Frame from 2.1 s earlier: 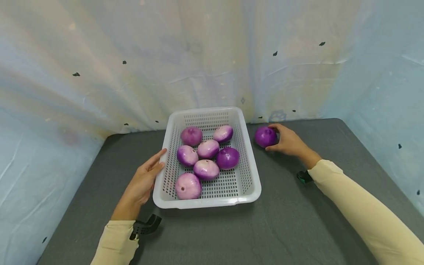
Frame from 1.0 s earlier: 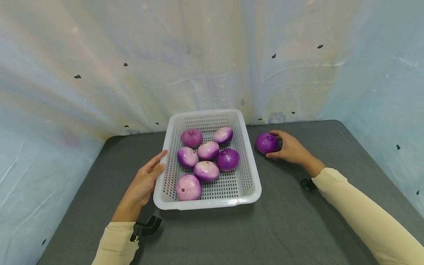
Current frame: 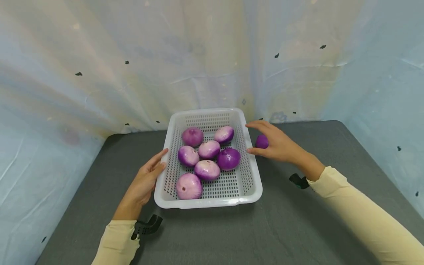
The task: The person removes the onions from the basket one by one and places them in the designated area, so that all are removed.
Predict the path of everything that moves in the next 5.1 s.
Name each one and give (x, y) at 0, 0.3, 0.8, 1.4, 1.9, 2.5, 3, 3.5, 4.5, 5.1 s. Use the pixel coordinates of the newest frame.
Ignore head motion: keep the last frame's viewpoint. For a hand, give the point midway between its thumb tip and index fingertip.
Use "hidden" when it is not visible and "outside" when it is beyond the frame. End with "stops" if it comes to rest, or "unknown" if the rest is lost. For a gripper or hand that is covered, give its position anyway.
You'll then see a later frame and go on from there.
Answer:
purple onion: (229, 159) (229, 159) (228, 159) (227, 159) (227, 160) (229, 155) (248, 153) (261, 153) (282, 145) (291, 139)
right hand: (246, 139) (230, 149) (221, 155) (223, 159) (224, 160) (226, 157) (244, 154) (258, 154) (279, 145) (287, 139)

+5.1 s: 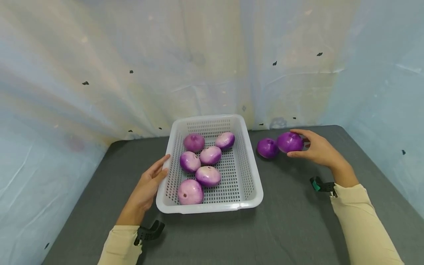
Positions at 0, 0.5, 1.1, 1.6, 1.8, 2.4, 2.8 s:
right hand: (287, 143) (291, 142) (290, 145) (291, 145) (289, 140) (253, 129) (233, 131)

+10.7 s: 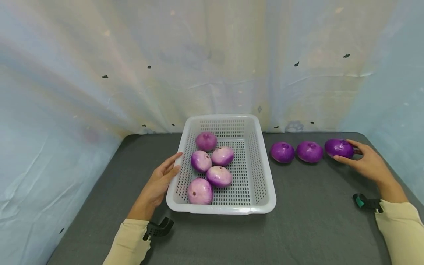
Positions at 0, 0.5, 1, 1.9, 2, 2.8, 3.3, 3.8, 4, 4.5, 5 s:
purple and white onion: (339, 149) (336, 152) (336, 152) (335, 152) stops
right hand: (341, 149) (337, 151) (337, 151) (336, 151) (336, 151) (330, 152) (332, 152) (333, 150) (326, 143) (261, 154) (225, 173)

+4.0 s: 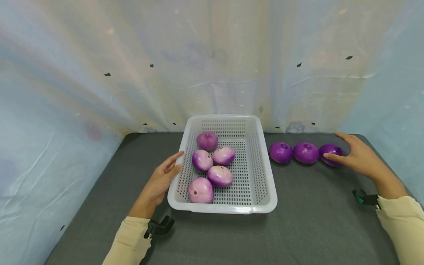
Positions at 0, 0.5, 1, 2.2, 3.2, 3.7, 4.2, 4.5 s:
purple and white onion: (220, 176) (220, 176) (220, 176) (224, 181) (228, 159) (232, 154) (230, 155) (229, 156)
right hand: (327, 144) (263, 154) (226, 173) (220, 184) (224, 161) (228, 154) stops

